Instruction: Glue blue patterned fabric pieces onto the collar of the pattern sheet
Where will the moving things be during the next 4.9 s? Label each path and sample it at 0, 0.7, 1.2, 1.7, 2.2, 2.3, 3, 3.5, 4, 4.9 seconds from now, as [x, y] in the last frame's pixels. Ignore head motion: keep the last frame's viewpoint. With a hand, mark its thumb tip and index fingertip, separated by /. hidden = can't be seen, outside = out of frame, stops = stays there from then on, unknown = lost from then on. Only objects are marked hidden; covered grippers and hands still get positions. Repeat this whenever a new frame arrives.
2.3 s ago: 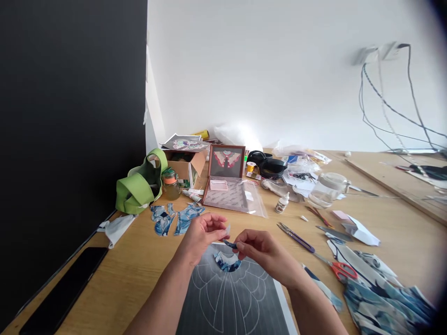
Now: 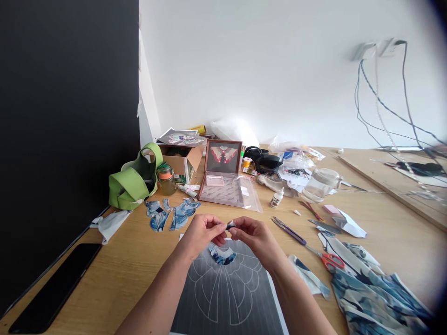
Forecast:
small curved paper template piece: [229, 226] [227, 224] [229, 224] [231, 224] [229, 224] [230, 224] [229, 225] [229, 225] [231, 222] [208, 203]
left hand: [232, 225]/[226, 230] [233, 225]/[227, 228] [233, 227]/[229, 225] [231, 220]/[227, 226] [232, 225]/[228, 228] [232, 226]/[228, 228] [232, 226]/[227, 228] [232, 227]/[227, 226] [230, 223]/[224, 222] [207, 208]/[201, 208]
right hand: [229, 229]/[230, 228] [232, 222]/[234, 227] [233, 222]/[235, 228] [230, 226]/[232, 226] [232, 224]/[234, 227] [233, 224]/[234, 227] [234, 223]/[233, 229] [230, 226]/[234, 229] [232, 226]/[231, 228] [314, 217]/[317, 217]

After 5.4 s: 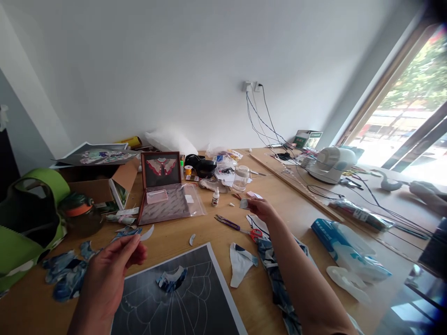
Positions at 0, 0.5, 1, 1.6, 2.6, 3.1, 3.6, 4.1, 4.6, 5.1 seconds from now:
small curved paper template piece: [147, 234] [164, 243] [162, 246] [157, 246] [157, 249] hidden hidden hidden hidden hidden
small blue patterned fabric scrap: [243, 203] [206, 205] [176, 235] [181, 233] [178, 230] [166, 242] [162, 245] [161, 252] stops
left hand: [146, 240]/[141, 240] [157, 245]/[159, 244] [157, 243]/[162, 245] [155, 240]/[153, 245] [159, 242]/[155, 244] [165, 242]/[166, 244] [161, 242]/[161, 243] [161, 248]/[162, 251] [163, 253]/[164, 256] [166, 250]/[167, 251]
right hand: [245, 198]/[245, 200] [212, 207]/[211, 207] [180, 234]/[179, 225] [180, 230]/[181, 221] [178, 230]/[184, 228] [167, 243]/[170, 239] [170, 239]/[170, 236] [167, 248]/[160, 252] [173, 249]/[169, 257] [170, 247]/[165, 254]

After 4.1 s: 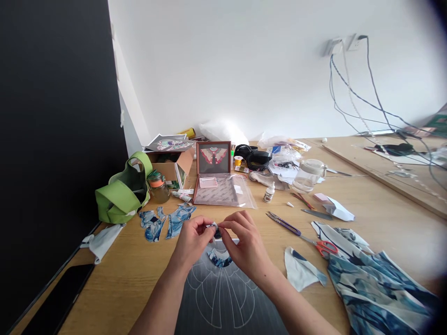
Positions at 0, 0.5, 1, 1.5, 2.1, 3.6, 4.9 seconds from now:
left hand: [217, 227]/[216, 229] [218, 231]/[218, 234] [220, 230]/[220, 231] [218, 231]/[218, 234] [221, 231]/[222, 232] [223, 231]/[224, 242] [226, 228]/[231, 234]
right hand: [222, 228]/[216, 230] [226, 231]/[223, 237] [224, 229]/[220, 233] [228, 224]/[227, 230] [225, 227]/[220, 231] [224, 230]/[221, 234] [229, 228]/[227, 234]

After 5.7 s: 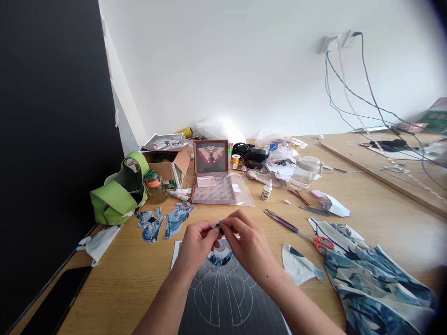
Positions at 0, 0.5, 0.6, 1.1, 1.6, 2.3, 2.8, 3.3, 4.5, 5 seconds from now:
small curved paper template piece: hidden hidden hidden hidden hidden hidden [219, 243] hidden [202, 230] [199, 232]
small blue patterned fabric scrap: [220, 229] [221, 231] [222, 231] [223, 232] [223, 232] [228, 235] [223, 228] [219, 223] [198, 215] [196, 216]
left hand: [222, 228]/[224, 232] [219, 230]/[224, 239] [219, 231]/[226, 240] [220, 229]/[225, 239] [220, 230]/[226, 241] [225, 232]/[232, 240] [219, 226]/[222, 232] [219, 220]/[221, 226] [203, 217]/[202, 218] [200, 217]/[199, 218]
right hand: [224, 225]/[220, 228] [225, 228]/[221, 234] [226, 228]/[223, 234] [226, 225]/[221, 231] [228, 229]/[224, 236] [228, 227]/[232, 231] [240, 211]/[241, 216] [227, 223]/[228, 228] [251, 224]/[248, 226] [261, 249]/[260, 254]

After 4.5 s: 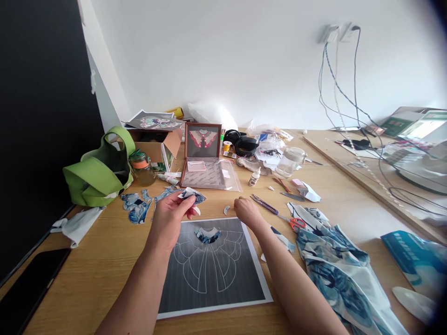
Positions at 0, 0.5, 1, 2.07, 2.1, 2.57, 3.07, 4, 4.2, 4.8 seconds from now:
small curved paper template piece: [196, 210] [194, 212] [203, 224] [197, 218] [197, 218] [194, 218] [199, 220] [199, 220] [200, 220] [203, 222]
small blue patterned fabric scrap: [193, 195] [191, 196] [205, 207] [197, 202] [197, 202] [193, 202] [200, 204] [200, 204] [201, 204] [211, 215]
left hand: [199, 197]/[196, 199] [195, 198]/[193, 199] [208, 209]/[207, 214] [200, 203]/[199, 208] [201, 203]/[200, 208] [197, 202]/[196, 206] [204, 206]/[202, 210] [204, 205]/[203, 209] [205, 206]/[203, 211] [216, 215]/[213, 220]
right hand: [238, 207]/[235, 209] [248, 228]/[247, 232] unknown

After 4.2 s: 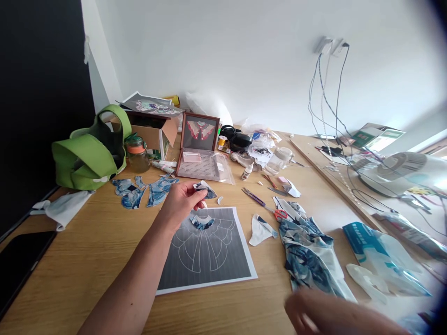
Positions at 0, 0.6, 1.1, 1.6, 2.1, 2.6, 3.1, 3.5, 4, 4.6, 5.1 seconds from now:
small curved paper template piece: [204, 205] [207, 206] [209, 207] [209, 205] [211, 207] [212, 205] [213, 208] hidden hidden hidden hidden
small blue patterned fabric scrap: [205, 190] [215, 200] [213, 188] [212, 191] [215, 192] [215, 191] [215, 189] [208, 183] [211, 184] [211, 187] [211, 197]
left hand: [210, 191]/[207, 196] [220, 201]/[216, 206] [215, 191]/[210, 200] [212, 190]/[209, 198] [216, 192]/[212, 201] [216, 190]/[212, 194] [217, 196]/[211, 203] [212, 188]/[209, 197] [215, 190]/[215, 201] [215, 188]/[214, 195] [214, 188]/[212, 194]
right hand: [295, 328]/[298, 334] [226, 209]/[228, 212] [217, 189]/[217, 197] [217, 189]/[214, 194] [221, 184]/[219, 192] [221, 183]/[218, 191] [223, 181]/[219, 187] [217, 189]/[213, 195] [214, 190]/[212, 197] [214, 197]/[216, 201] [214, 191]/[214, 196]

